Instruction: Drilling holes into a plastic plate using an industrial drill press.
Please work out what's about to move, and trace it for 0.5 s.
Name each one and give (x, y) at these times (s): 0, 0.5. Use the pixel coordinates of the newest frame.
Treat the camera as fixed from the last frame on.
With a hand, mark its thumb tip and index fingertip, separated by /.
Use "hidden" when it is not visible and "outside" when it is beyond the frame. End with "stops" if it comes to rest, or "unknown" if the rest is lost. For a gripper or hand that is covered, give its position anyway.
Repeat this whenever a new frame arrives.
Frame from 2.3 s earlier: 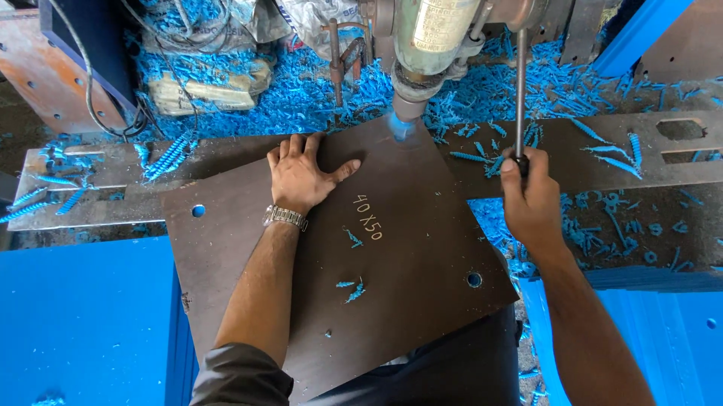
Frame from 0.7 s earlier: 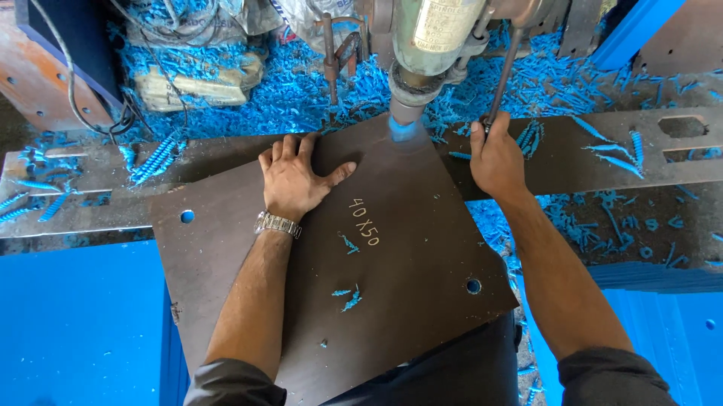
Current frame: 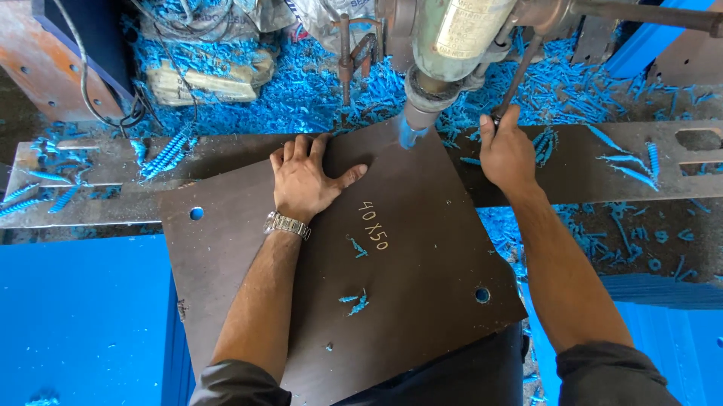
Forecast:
right hand: (483, 119)/(510, 110) (481, 97)/(517, 84)

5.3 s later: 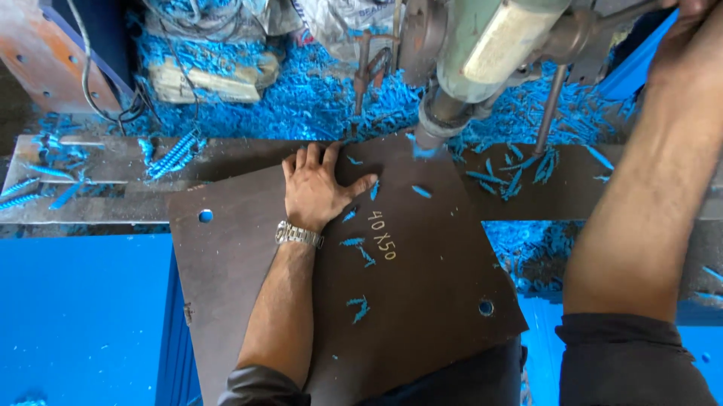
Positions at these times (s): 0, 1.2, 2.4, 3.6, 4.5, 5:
spoked metal drill press feed handle: (627, 16) (621, 52) (615, 74) (613, 70) stops
right hand: outside/(715, 2) (715, 59)/(682, 98) (688, 127)/(656, 141) stops

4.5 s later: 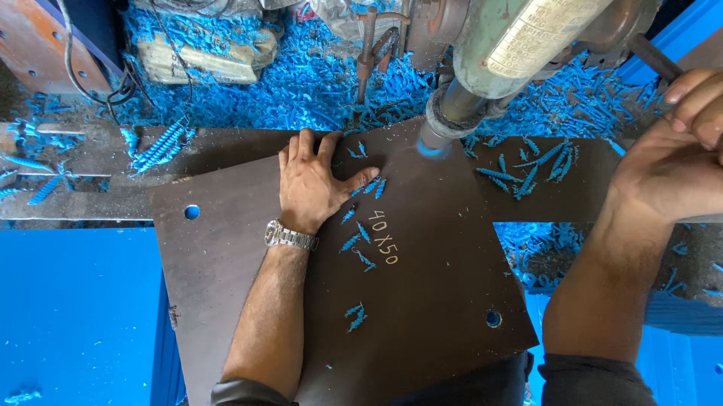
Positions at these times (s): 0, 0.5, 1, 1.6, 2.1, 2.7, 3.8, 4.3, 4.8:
brown 40x50 plate with corner holes: (342, 271) (343, 269) (343, 270) (347, 269) (342, 271) (343, 271) (348, 273) (346, 272) (354, 320)
spoked metal drill press feed handle: (657, 61) (657, 58) (657, 58) (657, 49) (652, 72) (657, 60) hidden (567, 76) (569, 98)
left hand: (377, 174)/(335, 130) (377, 174)/(335, 129) (377, 174)/(334, 129) (376, 174)/(335, 130) (374, 175)/(336, 129) (377, 174)/(334, 131) (377, 175)/(337, 135) (376, 177)/(336, 135) (401, 228)/(366, 179)
right hand: outside/(698, 148) outside/(695, 149) outside/(696, 146) (711, 106)/(688, 130) outside/(694, 152) outside/(696, 151) unknown

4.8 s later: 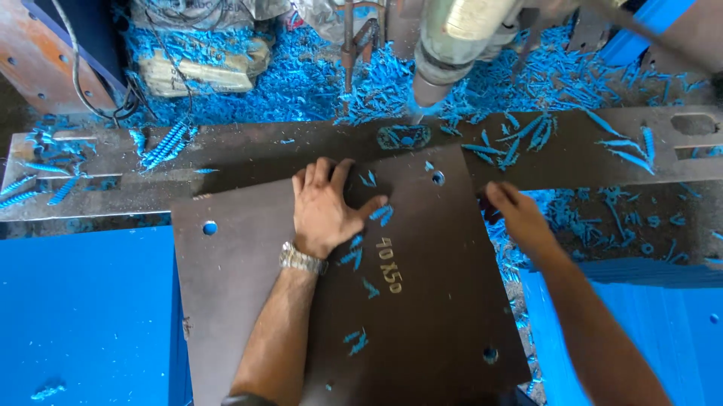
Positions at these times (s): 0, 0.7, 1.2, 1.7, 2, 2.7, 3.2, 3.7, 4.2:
brown 40x50 plate with corner holes: (348, 289) (362, 316) (365, 315) (363, 320) (366, 323) (367, 325) (360, 327) (373, 327) (370, 330)
left hand: (384, 201)/(349, 160) (438, 239)/(414, 192) (440, 239)/(414, 193) (441, 239)/(416, 194) (442, 241)/(416, 194) (439, 245)/(411, 198) (433, 248)/(405, 201) (378, 388)/(365, 340) outside
right hand: (492, 187)/(482, 194) (516, 238)/(504, 235) (526, 279)/(512, 269) (555, 322)/(539, 306) (559, 322)/(542, 305) (556, 263)/(541, 247) (511, 258)/(512, 246) (525, 241)/(521, 230) (514, 226)/(506, 218)

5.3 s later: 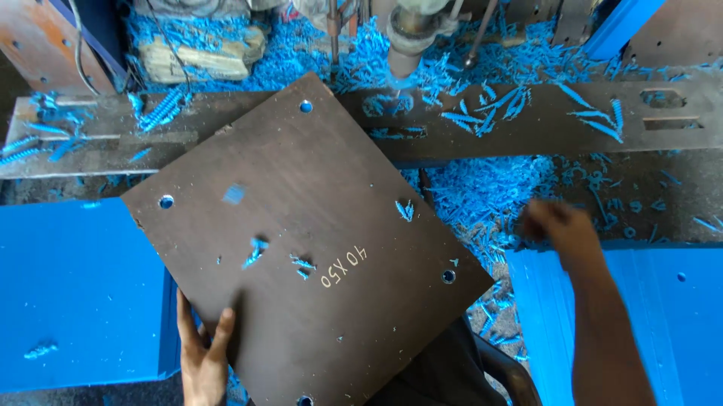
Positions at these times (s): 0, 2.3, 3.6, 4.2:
brown 40x50 plate with corner holes: (305, 246) (371, 219) (358, 229) (359, 228)
spoked metal drill press feed handle: (481, 34) (515, 20) (541, 41) (524, 53)
left hand: (232, 311)/(182, 283) (316, 149)/(284, 115) (336, 119)/(293, 87) (336, 118)/(293, 87)
right hand: (531, 211)/(525, 219) outside (547, 109)/(553, 107) (514, 125)/(524, 126)

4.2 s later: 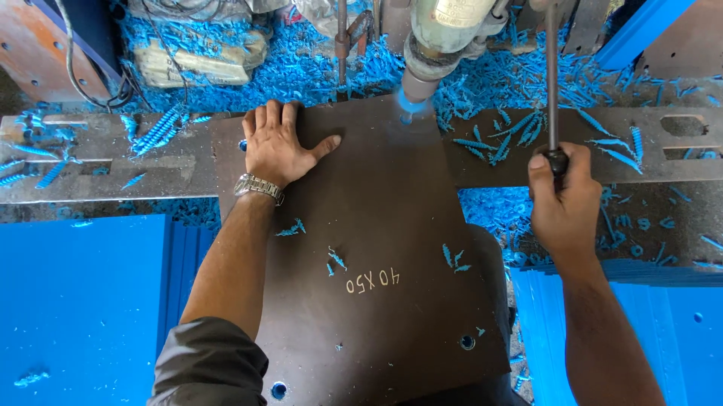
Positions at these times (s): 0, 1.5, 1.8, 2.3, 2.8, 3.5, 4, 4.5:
spoked metal drill press feed handle: (552, 85) (525, 65) (523, 64) (523, 60) (519, 55) (515, 45) (525, 38) (526, 42)
right hand: (535, 159)/(545, 159) (493, 123)/(499, 123) (488, 118)/(495, 120) (487, 108)/(504, 108) (482, 94)/(507, 95) (480, 75)/(515, 66) (487, 77)/(517, 50) (462, 55)/(478, 34)

